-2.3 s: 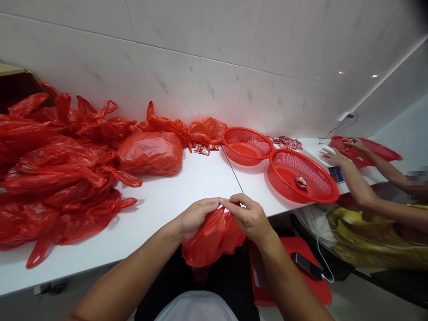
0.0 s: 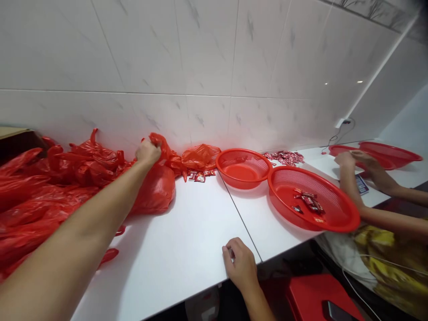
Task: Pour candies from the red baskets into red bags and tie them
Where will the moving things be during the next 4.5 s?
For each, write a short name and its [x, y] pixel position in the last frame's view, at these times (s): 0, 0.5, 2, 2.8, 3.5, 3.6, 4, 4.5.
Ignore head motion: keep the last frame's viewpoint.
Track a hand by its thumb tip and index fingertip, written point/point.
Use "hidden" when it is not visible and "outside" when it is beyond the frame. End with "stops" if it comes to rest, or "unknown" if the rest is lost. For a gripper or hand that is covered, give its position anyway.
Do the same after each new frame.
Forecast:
large red mesh basket: [312, 199] [312, 199] [312, 199] [312, 199] [308, 200] [309, 199] [304, 207] [275, 197]
red plastic bag: [159, 148] [205, 223] [238, 261] [222, 258] [225, 249] [223, 249] [220, 253] [221, 264]
batch of wrapped candies: [308, 202] [308, 202] [308, 202] [308, 202] [308, 202] [308, 202] [303, 213] [279, 206]
left hand: [165, 139]/[161, 147] [203, 220]/[202, 225] [240, 280]/[249, 271] [221, 273]/[215, 255] [213, 258]/[207, 239] [214, 255]/[206, 240] [213, 249]/[203, 246] [216, 263]/[208, 254]
right hand: [227, 249]/[227, 254] [231, 245]/[247, 221] [259, 256]/[247, 233] [231, 269]/[223, 250] [321, 223]/[321, 234] [337, 223]/[329, 233] [300, 232]/[294, 229] [277, 240]/[271, 233]

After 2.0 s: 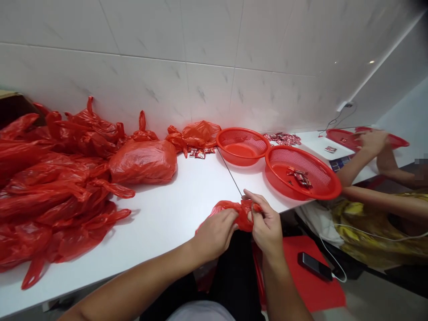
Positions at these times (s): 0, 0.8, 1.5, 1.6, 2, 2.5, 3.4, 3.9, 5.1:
large red mesh basket: [302, 173] [302, 173] [295, 172] [296, 173] [291, 178] [268, 167] [238, 152] [236, 162] [300, 177]
red plastic bag: [234, 215] [220, 216] [221, 211] [220, 211] [217, 214] [218, 222] [213, 218] [210, 215] [206, 208]
batch of wrapped candies: [300, 177] [300, 177] [300, 177] [300, 177] [291, 183] [272, 176] [243, 183] [211, 200] [210, 198]
left hand: [235, 227]/[243, 222] [219, 228]/[213, 216] [212, 217]/[206, 204] [213, 215]/[205, 205] [211, 211]/[203, 210] [214, 221]/[207, 216] unknown
right hand: [252, 209]/[244, 192] [228, 221]/[221, 207] [305, 190]/[303, 199] [318, 190]/[310, 199] [286, 197]/[282, 196] [267, 201]/[263, 196] [249, 200]/[254, 199] [246, 201]/[247, 200] [239, 179]/[240, 184]

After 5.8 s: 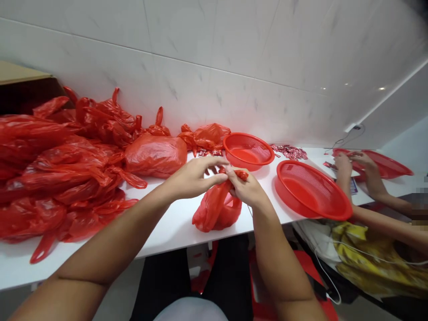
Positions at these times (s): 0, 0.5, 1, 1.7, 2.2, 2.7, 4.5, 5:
red plastic bag: [217, 208] [213, 219] [207, 223] [208, 227] [208, 222] [208, 220] hidden hidden
left hand: [228, 178]/[232, 171] [219, 205]/[223, 187] [218, 205]/[218, 206] [218, 214]/[221, 210] [221, 208]/[221, 208] [198, 197]/[197, 201] unknown
right hand: [221, 171]/[226, 185] [220, 205]/[220, 205] [225, 208]/[220, 194] [226, 222]/[216, 218] [223, 209]/[213, 202] [243, 226]/[237, 238] [233, 208]/[230, 207] [233, 208]/[230, 209]

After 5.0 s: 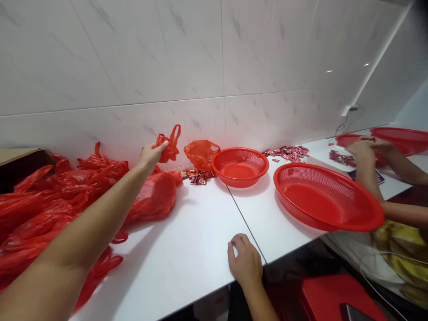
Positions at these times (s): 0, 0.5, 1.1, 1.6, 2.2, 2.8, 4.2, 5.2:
red plastic bag: hidden [216, 242] [225, 244] [226, 254] [228, 241] [217, 245] [219, 246] [204, 245]
crumpled red plastic bag: [201, 153] [201, 153] [201, 153] [201, 153] [201, 153] [201, 153] [201, 153] [188, 172]
right hand: [233, 243]/[231, 245] [232, 251]/[236, 230] [253, 243]/[255, 240] [255, 237]/[255, 228] [230, 272]/[227, 252] [235, 262]/[234, 219] [226, 267]/[229, 228] [190, 191]/[201, 174]

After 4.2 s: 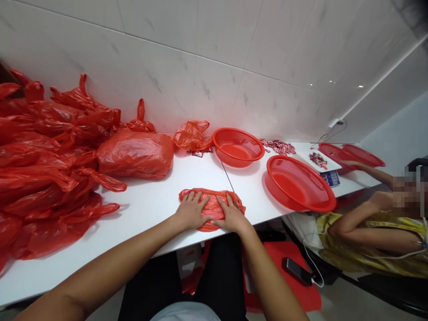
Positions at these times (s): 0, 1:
red plastic bag: [212, 208] [200, 207]
left hand: [213, 217]/[211, 198] [198, 216]/[198, 195]
right hand: [214, 224]/[219, 197] [185, 159]/[198, 145]

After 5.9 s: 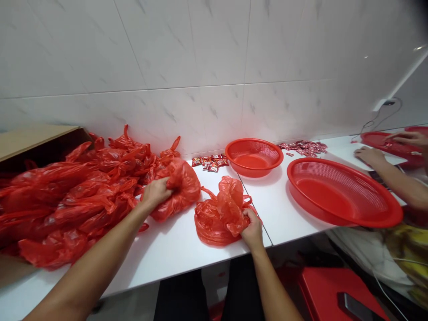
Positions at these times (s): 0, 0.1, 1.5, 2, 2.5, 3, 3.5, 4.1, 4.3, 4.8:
large red mesh basket: [342, 193] [342, 193] [342, 193] [342, 193] [342, 193] [342, 193] [342, 193] [332, 191] [330, 201] [259, 175]
red plastic bag: [214, 227] [214, 227] [214, 227] [214, 227] [214, 227] [214, 227] [214, 227] [232, 214] [231, 216] [230, 219]
crumpled red plastic bag: [229, 203] [229, 204] [205, 255] [226, 241] [245, 228] [243, 237] [197, 161] [205, 154] stops
large stuffed red bag: [175, 189] [168, 172] [159, 168] stops
batch of wrapped candies: hidden hidden hidden [332, 193] [332, 193] [332, 193] [332, 193] [330, 196] [323, 202] [262, 184]
left hand: [173, 183]/[171, 181] [169, 175]/[166, 173] [221, 215]/[226, 217] unknown
right hand: [238, 220]/[241, 220] [239, 221]/[242, 221] [213, 244]/[211, 237] [247, 242]/[245, 216] [237, 231]/[242, 222] [231, 230]/[248, 201] [308, 233]/[315, 228] [346, 221]/[339, 216] [349, 239]/[341, 230] [283, 215]/[281, 212]

